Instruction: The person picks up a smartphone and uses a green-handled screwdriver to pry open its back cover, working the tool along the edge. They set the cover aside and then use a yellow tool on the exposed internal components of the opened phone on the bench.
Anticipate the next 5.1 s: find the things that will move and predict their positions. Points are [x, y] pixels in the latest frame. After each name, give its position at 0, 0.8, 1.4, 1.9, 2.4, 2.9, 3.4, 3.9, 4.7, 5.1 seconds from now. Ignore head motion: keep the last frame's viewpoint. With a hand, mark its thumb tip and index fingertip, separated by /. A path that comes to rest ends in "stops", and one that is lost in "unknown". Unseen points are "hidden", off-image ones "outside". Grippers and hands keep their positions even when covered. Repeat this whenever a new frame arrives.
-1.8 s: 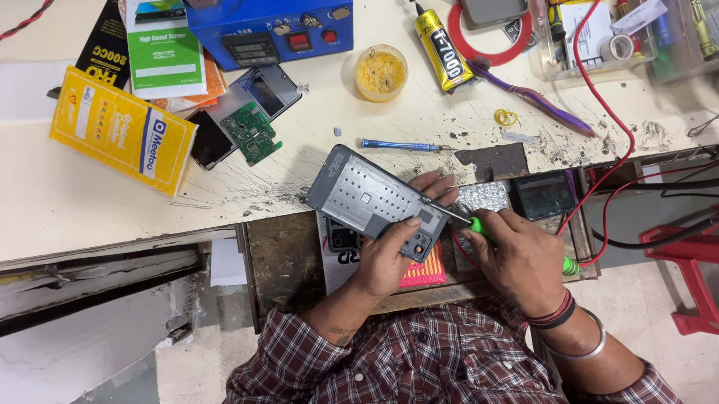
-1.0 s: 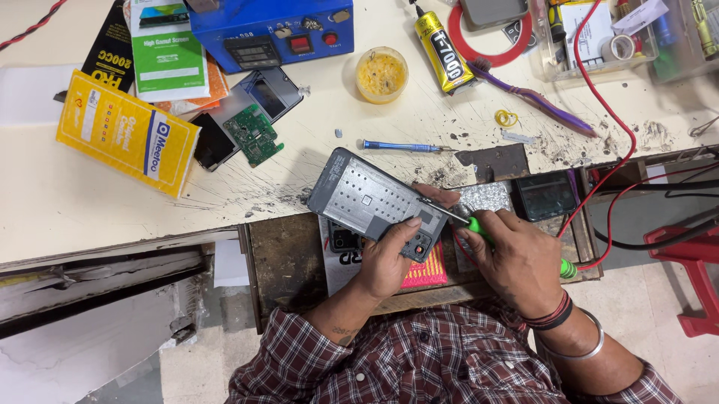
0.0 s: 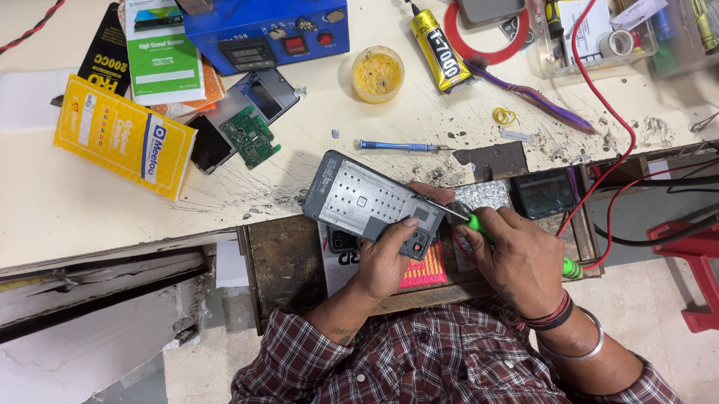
dark grey smartphone: [373, 205] [372, 205] [370, 206] [371, 207] [374, 207] [374, 207] [379, 205] [396, 202] [434, 219] [437, 222]
green-handled screwdriver: [476, 223] [477, 220] [475, 222] [475, 223] [474, 223] [471, 223] [485, 212] [494, 218] [518, 193] [522, 191]
left hand: [410, 217]/[433, 190] [413, 218]/[431, 188] [410, 218]/[428, 185] [412, 219]/[430, 183] [414, 219]/[436, 186] [412, 218]/[433, 184] [415, 219]/[439, 188] [422, 226]/[436, 177] [392, 222]/[461, 223] [397, 223]/[463, 229]
right hand: [461, 229]/[477, 218] [461, 226]/[478, 214] [460, 228]/[476, 216] [460, 230]/[473, 214] [458, 229]/[472, 213] [453, 229]/[469, 214] [467, 217]/[481, 208] [474, 223]/[489, 209] [498, 197]/[515, 184] [502, 194]/[519, 182]

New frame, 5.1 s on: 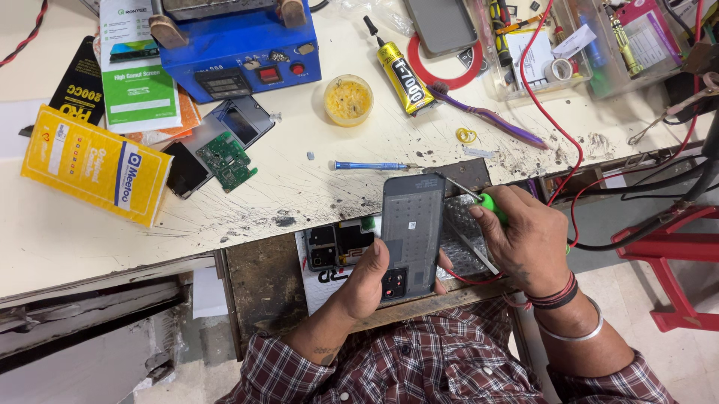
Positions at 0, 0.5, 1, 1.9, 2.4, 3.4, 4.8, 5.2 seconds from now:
dark grey smartphone: [411, 237] [411, 234] [405, 230] [403, 229] [405, 231] [429, 257] [362, 225] [363, 227]
green-handled screwdriver: [488, 203] [489, 203] [478, 217] [477, 220] [480, 213] [516, 204] [480, 239] [482, 239]
left hand: [373, 239]/[436, 242] [378, 235]/[438, 238] [387, 232]/[433, 233] [378, 232]/[433, 233] [379, 232]/[434, 234] [405, 245]/[445, 267] [400, 212]/[420, 213] [405, 218]/[417, 220]
right hand: [471, 207]/[484, 195] [471, 207]/[485, 196] [462, 221]/[476, 210] [461, 224]/[474, 214] [463, 216]/[476, 208] [495, 211]/[502, 201] [462, 243]/[477, 236] [463, 242]/[481, 239]

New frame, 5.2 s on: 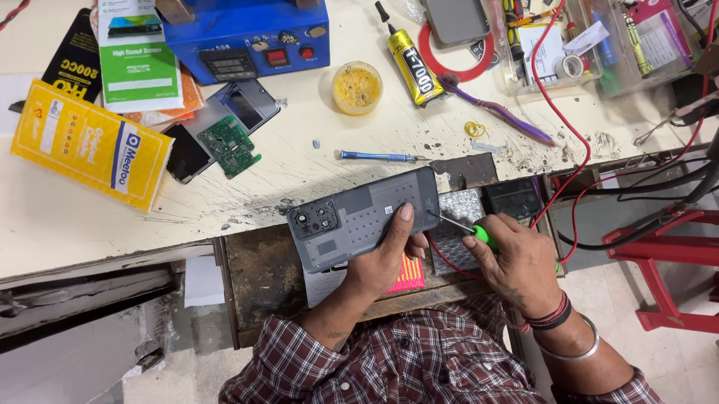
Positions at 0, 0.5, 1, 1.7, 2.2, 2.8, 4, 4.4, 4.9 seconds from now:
dark grey smartphone: [364, 219] [375, 224] [380, 229] [383, 228] [372, 219] [377, 218] [400, 231] stops
green-handled screwdriver: [482, 235] [488, 229] [491, 228] [499, 220] [497, 224] [493, 226] [480, 226] stops
left hand: [406, 211]/[418, 214] [417, 218]/[432, 215] [426, 228]/[438, 225] [426, 234]/[437, 224] [411, 237]/[422, 227] [412, 241]/[422, 236] [425, 257]/[428, 264] stops
right hand: [463, 237]/[481, 234] [471, 230]/[485, 226] [475, 230]/[490, 227] [481, 223]/[497, 219] [478, 228]/[498, 217] [474, 232]/[494, 221] [461, 233]/[480, 223] stops

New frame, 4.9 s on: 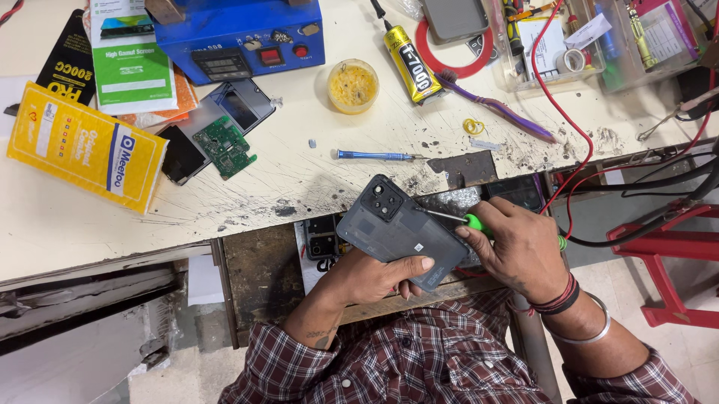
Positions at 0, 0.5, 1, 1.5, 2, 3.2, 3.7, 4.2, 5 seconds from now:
green-handled screwdriver: [475, 223] [475, 228] [471, 226] [470, 224] [487, 226] [468, 224] [465, 225] [469, 222] [458, 222]
left hand: [427, 258]/[429, 265] [424, 254]/[426, 260] [422, 256]/[424, 261] [424, 257]/[425, 264] [432, 253]/[436, 260] [404, 218]/[425, 197] [405, 220]/[423, 194] [404, 221]/[418, 180] [408, 223]/[423, 186]
right hand: [457, 230]/[476, 219] [457, 232]/[477, 227] [454, 232]/[476, 225] [453, 231]/[471, 223] [467, 242]/[470, 220] [455, 231]/[466, 219] [452, 232]/[464, 219] [455, 227]/[464, 214] [444, 228]/[452, 214]

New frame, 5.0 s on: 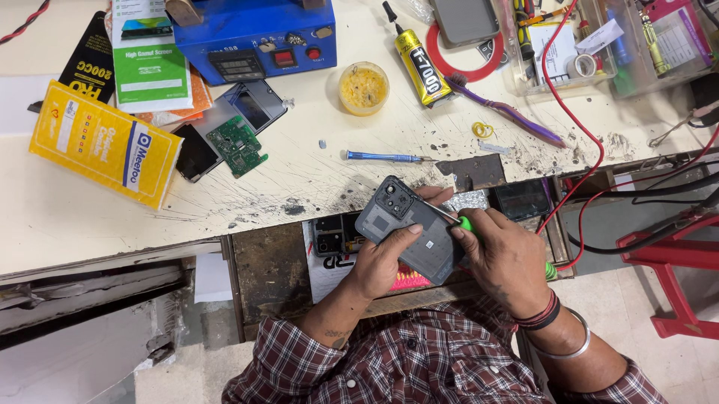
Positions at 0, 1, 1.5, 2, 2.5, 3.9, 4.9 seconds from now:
left hand: [417, 224]/[433, 188] [425, 228]/[439, 189] stops

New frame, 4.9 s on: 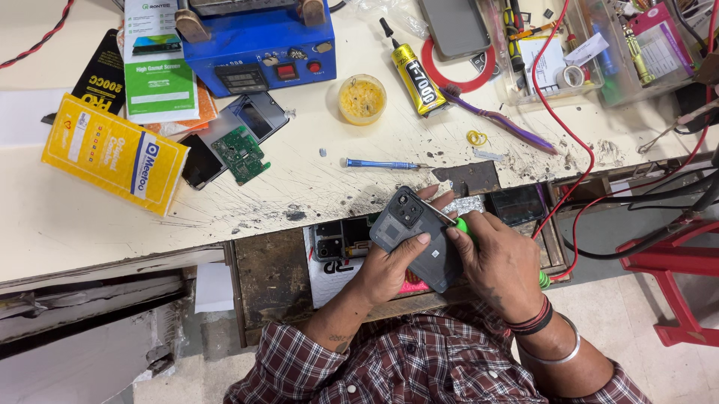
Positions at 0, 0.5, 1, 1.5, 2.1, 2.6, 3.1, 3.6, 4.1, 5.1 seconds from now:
dark grey smartphone: [418, 239] [418, 239] [420, 241] [422, 243] [418, 237] [411, 225] [405, 223] [395, 219] stops
green-handled screwdriver: [463, 226] [461, 224] [468, 225] [464, 221] [474, 222] [496, 240] [507, 241] [503, 248] [502, 246] [504, 239]
left hand: [427, 233]/[432, 189] [425, 233]/[431, 187] [428, 235]/[434, 189] [432, 238]/[441, 192] [425, 227]/[435, 186] [408, 217]/[419, 195] [398, 216]/[410, 194] [385, 213]/[389, 189] stops
right hand: [450, 231]/[468, 231] [447, 229]/[464, 228] [454, 227]/[470, 227] [453, 224]/[467, 224] [463, 226]/[471, 226] [480, 242]/[494, 232] [489, 241]/[505, 235] [487, 250]/[500, 241] [485, 248]/[501, 243] [488, 242]/[504, 236]

